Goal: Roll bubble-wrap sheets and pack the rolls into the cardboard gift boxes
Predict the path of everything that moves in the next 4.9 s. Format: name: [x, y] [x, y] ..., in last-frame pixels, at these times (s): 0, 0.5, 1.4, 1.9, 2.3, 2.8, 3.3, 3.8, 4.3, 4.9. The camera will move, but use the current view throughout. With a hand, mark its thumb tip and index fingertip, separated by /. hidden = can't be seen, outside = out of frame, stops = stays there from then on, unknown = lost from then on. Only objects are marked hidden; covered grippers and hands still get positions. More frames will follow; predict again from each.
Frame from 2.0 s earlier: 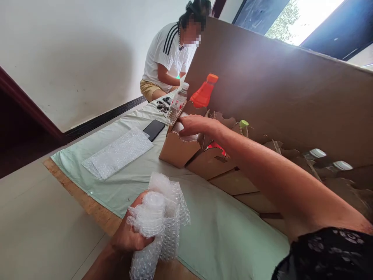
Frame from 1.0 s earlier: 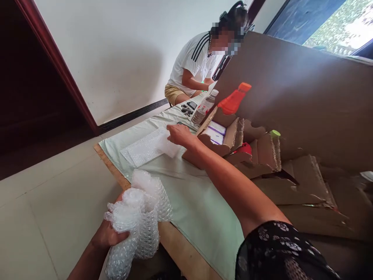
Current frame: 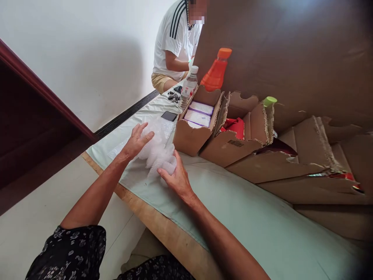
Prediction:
bundle of bubble-wrap sheets: [157, 152] [158, 154] [145, 156] stops
bubble-wrap sheet: hidden hidden hidden hidden hidden hidden hidden hidden [141, 188] [139, 173]
left hand: [153, 134]/[149, 123] [158, 131]/[159, 121] [155, 134]/[157, 127] [176, 217]/[180, 193] [216, 226]/[214, 210] [211, 225]/[205, 209] [217, 233]/[214, 218] outside [236, 269]/[242, 255] [202, 250]/[210, 245]
right hand: [161, 169]/[172, 150] [163, 170]/[172, 156] [149, 183]/[151, 165] [178, 227]/[173, 221] outside outside unknown

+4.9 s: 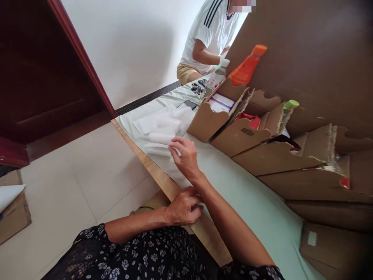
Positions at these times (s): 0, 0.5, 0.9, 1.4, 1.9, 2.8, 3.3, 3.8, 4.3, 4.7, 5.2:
bubble-wrap sheet: [163, 138] [242, 203] [240, 212] [235, 212] [239, 213] [251, 236] [251, 235] [240, 225] [239, 225] [244, 217] [244, 219]
left hand: [200, 208]/[206, 206] [198, 207]/[204, 201] [226, 216]/[232, 205] [205, 192]/[203, 184] [215, 195]/[217, 186] [229, 245]/[225, 229] [236, 231]/[222, 206] [231, 223]/[240, 206] [215, 200]/[212, 193] [226, 212]/[223, 198] [235, 239]/[224, 199]
right hand: [171, 145]/[167, 149] [275, 228]/[273, 229] [249, 228]/[248, 213] [255, 234]/[252, 220] [264, 246]/[260, 234] [221, 243]/[223, 223] [229, 243]/[228, 220] [234, 230]/[235, 212] [264, 254]/[270, 244] [273, 233]/[260, 218] [231, 246]/[231, 227]

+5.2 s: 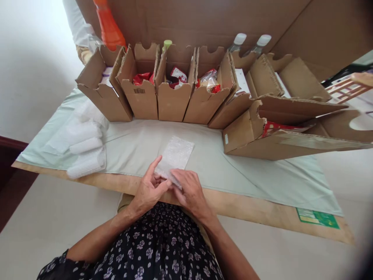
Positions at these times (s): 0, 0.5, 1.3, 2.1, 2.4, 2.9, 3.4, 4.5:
bubble-wrap sheet: [175, 159] [177, 157] [174, 161] [174, 163] [171, 165] [209, 176] outside [252, 139]
cardboard box with red snack packets: [291, 132] [291, 132] [291, 132] [291, 132] [291, 132] [291, 132] [301, 142] [297, 141]
left hand: [168, 179]/[158, 156] [167, 162]/[165, 146] [164, 166]/[169, 162] [166, 158]/[166, 152] [170, 169]/[169, 168] [216, 180]/[218, 168] [281, 155]/[285, 162] [279, 159]/[284, 162]
right hand: [176, 184]/[170, 172] [188, 166]/[192, 156] [188, 171]/[187, 160] [180, 169]/[175, 162] [181, 170]/[177, 166] [228, 181]/[224, 180] outside [272, 143]/[269, 143]

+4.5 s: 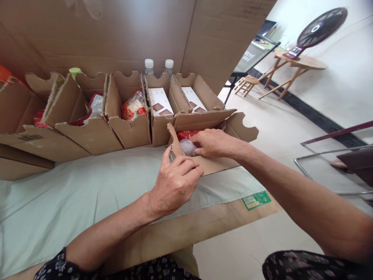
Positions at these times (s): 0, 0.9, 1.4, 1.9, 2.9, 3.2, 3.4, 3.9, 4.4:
bubble-wrap sheet: [187, 147] [157, 194] [157, 194] [157, 194] [157, 194] [157, 194] [157, 194] [157, 194] hidden
cardboard box with red snack packets: [211, 144] [214, 142] [212, 144] [197, 166] [145, 181] [148, 183] [147, 182] [239, 187] [251, 128]
left hand: [197, 171]/[202, 172] [190, 174]/[201, 165] [180, 170]/[171, 144] [159, 207]/[149, 177] unknown
right hand: [198, 149]/[196, 150] [206, 140]/[201, 140] [234, 161]/[244, 147] [214, 183]/[213, 165] [192, 161]/[178, 146] [203, 166]/[182, 147] [156, 236]/[167, 189] [204, 218]/[205, 212] [228, 151]/[229, 140]

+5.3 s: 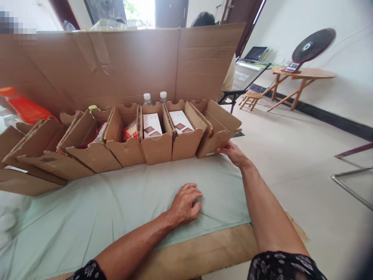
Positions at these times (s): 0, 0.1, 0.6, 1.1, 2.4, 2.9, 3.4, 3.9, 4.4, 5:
long bubble-wrap sheet: outside outside outside outside outside outside outside [1, 262] [102, 241] [134, 240]
cardboard box with red snack packets: [217, 128] [212, 127] [204, 122] stops
cardboard box with white carton: [185, 130] [185, 130] [185, 130] [186, 139] [163, 162] [172, 154] stops
left hand: [197, 203]/[205, 199] [197, 203]/[205, 199] [198, 203]/[205, 200] [182, 194]/[185, 181] [131, 199]/[121, 174] [117, 225]/[124, 204] outside outside outside [82, 250]/[89, 225]
right hand: [215, 151]/[214, 142] [212, 150]/[212, 142] [223, 143]/[224, 139] [194, 152]/[188, 151] [176, 183]/[181, 173] [175, 207]/[181, 192] [173, 206]/[177, 198] [106, 249]/[107, 236] [99, 246]/[103, 238] [117, 239]/[117, 236]

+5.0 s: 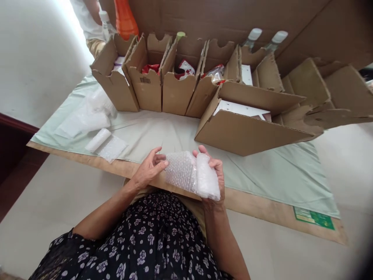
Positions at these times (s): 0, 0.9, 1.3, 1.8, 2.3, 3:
long bubble-wrap sheet: [192, 173] [181, 170] [194, 166] [182, 157] [184, 157] [184, 159]
left hand: [170, 161]/[163, 149] [177, 170]/[180, 163] [162, 152]/[159, 142] [150, 145]/[145, 128] [168, 155]/[168, 143] [161, 156]/[162, 147]
right hand: [204, 165]/[201, 164] [208, 165]/[206, 161] [245, 177]/[242, 176] [241, 171]/[253, 163] [193, 164]/[197, 152] [231, 172]/[230, 166]

